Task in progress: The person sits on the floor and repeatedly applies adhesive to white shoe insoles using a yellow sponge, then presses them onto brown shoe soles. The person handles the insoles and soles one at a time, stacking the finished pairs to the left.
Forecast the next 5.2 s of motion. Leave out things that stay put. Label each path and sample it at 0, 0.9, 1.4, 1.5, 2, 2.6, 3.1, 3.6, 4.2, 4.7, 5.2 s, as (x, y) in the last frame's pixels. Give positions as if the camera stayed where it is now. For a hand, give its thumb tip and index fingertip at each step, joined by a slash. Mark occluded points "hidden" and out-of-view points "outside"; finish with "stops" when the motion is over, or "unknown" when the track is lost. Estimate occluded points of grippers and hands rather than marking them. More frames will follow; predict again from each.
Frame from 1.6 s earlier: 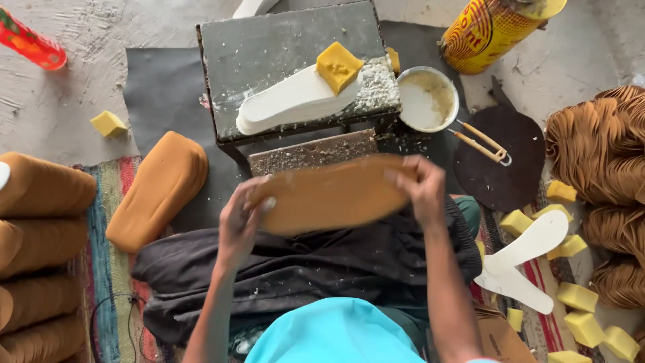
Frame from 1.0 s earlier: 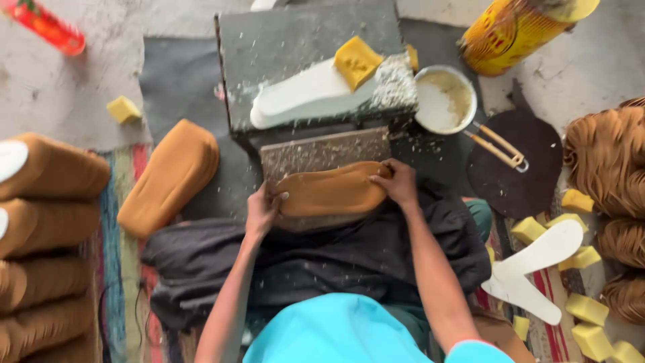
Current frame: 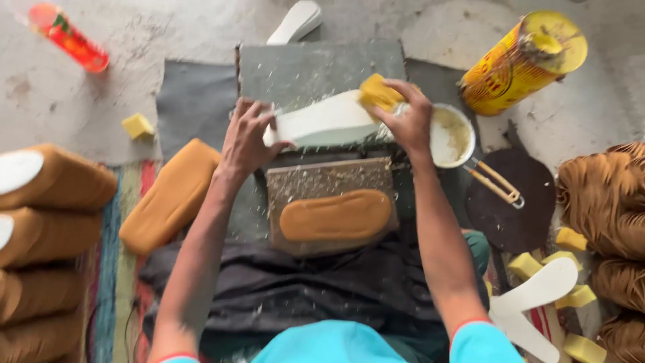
yellow glue sponge: (380, 94) (440, 207) (426, 148) (427, 142) (454, 138) (308, 119) (297, 122) (321, 102) (276, 172) (359, 123) (401, 167)
white insole: (328, 118) (310, 129) (309, 130) (310, 134) (312, 132) (303, 136) (309, 130) (308, 132) (328, 127) (314, 126) (319, 134)
left hand: (289, 148)/(275, 128) (349, 153)/(377, 89) (260, 170)/(260, 105) (260, 170)/(262, 117) (262, 158)/(271, 149) (255, 160)/(272, 150) (258, 159)/(272, 151) (263, 162)/(275, 150) (328, 116)/(355, 90) (259, 151)/(263, 141) (265, 165)/(269, 148)
right hand: (375, 116)/(390, 90) (450, 218)/(453, 208) (436, 150)/(435, 141) (437, 153)/(435, 142) (457, 150)/(460, 131) (336, 131)/(312, 117) (323, 134)/(303, 118) (325, 114)/(323, 107) (281, 190)/(277, 169) (357, 143)/(352, 122) (401, 179)/(415, 161)

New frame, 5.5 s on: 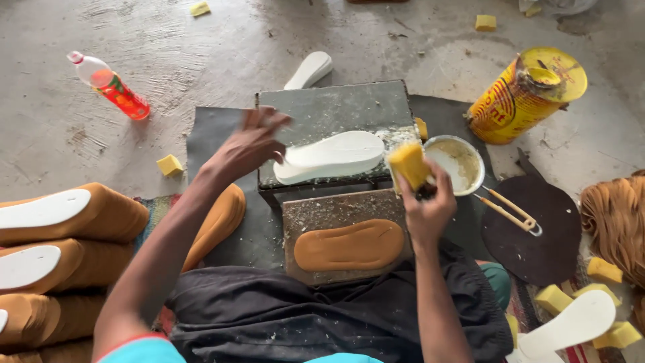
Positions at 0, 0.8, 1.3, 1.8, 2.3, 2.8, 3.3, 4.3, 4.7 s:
yellow glue sponge: (408, 164) (361, 138) stops
brown shoe sole: (215, 224) (215, 224) (215, 224) (215, 224) (215, 224) (215, 224) (192, 228) (360, 225) (359, 226)
white insole: (329, 154) (318, 222) (351, 229) (349, 236) (351, 242) (350, 237) (349, 247) hidden hidden
left hand: (274, 175)/(273, 164) (244, 237)/(246, 229) (300, 237)/(282, 217) (308, 239)/(293, 231) (309, 244)/(294, 233) (302, 246)/(305, 225) (168, 246)/(163, 248) (309, 241)/(304, 223) (303, 244)/(301, 232)
right hand: (400, 176)/(418, 160) (371, 199)/(377, 180) (400, 219)/(409, 208) (383, 230)/(396, 225) (386, 254)/(362, 229) (382, 258)/(365, 237) (434, 245)/(430, 243) (406, 218)/(409, 209) (404, 222)/(406, 218)

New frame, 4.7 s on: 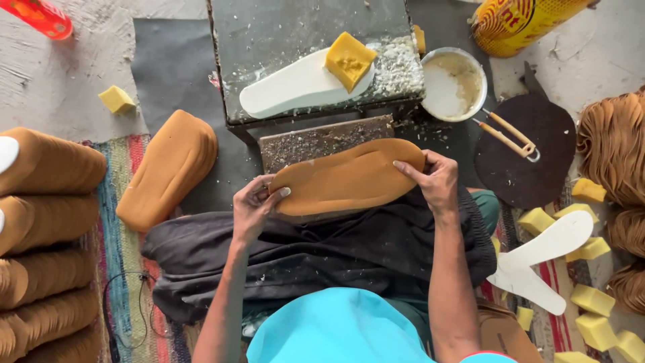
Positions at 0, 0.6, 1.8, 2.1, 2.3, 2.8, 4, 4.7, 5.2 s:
yellow glue sponge: (349, 61) (349, 61) (348, 59) (444, 66) (430, 95) (324, 64) hidden (406, 71) (355, 60)
brown shoe sole: (347, 177) (341, 176) (334, 185) stops
white insole: (300, 85) (300, 85) (299, 84) (303, 82) (301, 82) (300, 82) (322, 84) (309, 81) (250, 129)
left hand: (285, 192)/(282, 179) (281, 191)/(277, 177) (262, 120)/(257, 95) (254, 120)/(256, 98) (255, 121)/(253, 91) (251, 111)/(262, 99) (337, 62)/(372, 23) (248, 111)/(251, 100) (171, 167)/(165, 148)
right hand: (397, 165)/(400, 159) (391, 156)/(397, 151) (353, 75)/(372, 51) (439, 87)/(448, 63) (443, 95)/(441, 86) (345, 81)/(327, 59) (262, 150)/(258, 130) (394, 91)/(406, 65) (332, 113)/(346, 75)

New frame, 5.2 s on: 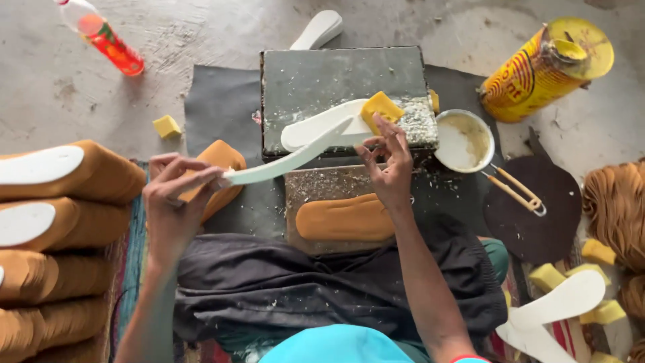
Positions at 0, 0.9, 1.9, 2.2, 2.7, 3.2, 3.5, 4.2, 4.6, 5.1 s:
brown shoe sole: (217, 173) (217, 173) (217, 173) (217, 173) (217, 173) (204, 199) (195, 203) (186, 213) (308, 263) (368, 210)
white insole: (292, 159) (366, 204) (356, 218) (357, 216) (357, 224) (357, 224) (357, 224) (357, 224) (357, 224) hidden
left hand: (222, 185)/(221, 169) (312, 208)/(294, 184) (313, 217)/(298, 206) (313, 219)/(298, 208) (288, 217)/(279, 198) (149, 225)/(146, 228) (159, 235)/(149, 239) (181, 215)/(176, 213) (226, 285)/(249, 267) (308, 211)/(306, 205)
right hand: (359, 153)/(373, 122) (417, 197)/(427, 186) (384, 243)/(365, 214) (377, 248)/(361, 216) (372, 249)/(367, 240) (333, 336)/(328, 334) (351, 298)/(348, 295) (341, 285)/(342, 274) (345, 272)/(343, 253) (414, 203)/(414, 195)

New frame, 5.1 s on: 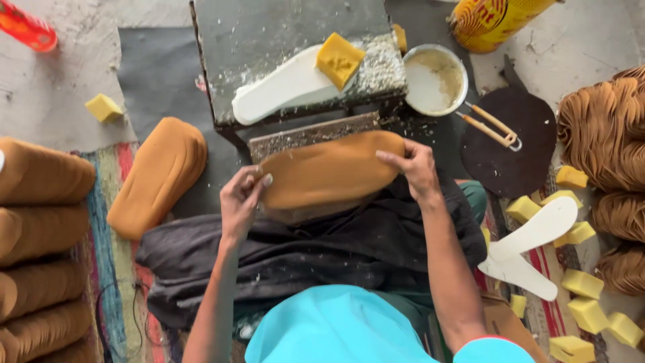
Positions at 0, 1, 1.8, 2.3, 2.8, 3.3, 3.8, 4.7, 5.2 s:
yellow glue sponge: (340, 59) (340, 59) (432, 170) (427, 161) (449, 94) (434, 71) (347, 58) (232, 85) (278, 95)
white insole: (289, 87) (289, 87) (293, 89) (302, 79) (299, 90) (289, 97) (290, 78) (318, 82) (311, 83)
left hand: (268, 178)/(266, 172) (254, 156)/(242, 142) (320, 111)/(310, 21) (254, 135)/(239, 60) (240, 130)/(247, 112) (231, 126)/(241, 117) (232, 118)/(243, 109) (321, 63)/(357, 24) (234, 117)/(251, 104)
right hand: (381, 155)/(381, 146) (371, 120)/(388, 119) (449, 182)/(437, 169) (438, 175)/(428, 165) (443, 112)/(459, 91) (433, 88)/(440, 63) (357, 76)/(334, 58) (258, 126)/(258, 114) (300, 116)/(286, 86)

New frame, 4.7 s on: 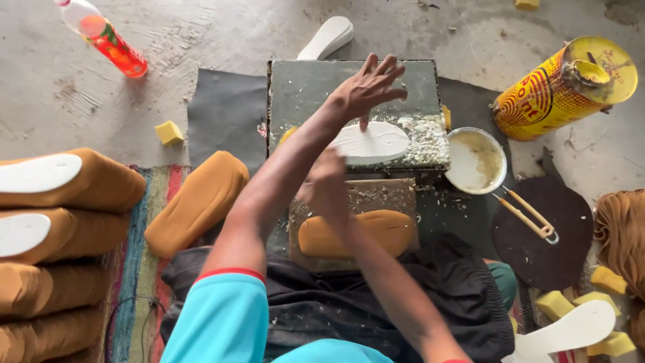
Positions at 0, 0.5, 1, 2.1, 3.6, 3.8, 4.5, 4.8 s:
yellow glue sponge: (288, 135) (326, 150) (420, 145) (424, 150) stops
brown shoe sole: (195, 204) (195, 204) (195, 204) (195, 204) (195, 204) (195, 204) (193, 202) (184, 218)
white insole: (358, 142) (355, 144) (340, 144) (336, 196) (351, 231) (354, 231) (353, 236) (353, 236)
left hand: (363, 127)/(401, 101) (281, 161)/(298, 152) (288, 178)/(290, 148) (259, 195)/(261, 184) (308, 232)/(293, 221) (310, 233)/(295, 221) (171, 191)/(153, 183) (176, 205)/(170, 198)
right hand: (301, 173)/(304, 162) (340, 171)/(335, 144) (415, 164)/(429, 145) (405, 187)/(411, 169) (386, 261)/(359, 231) (384, 262)/(359, 231) (450, 250)/(446, 246) (426, 253)/(428, 252)

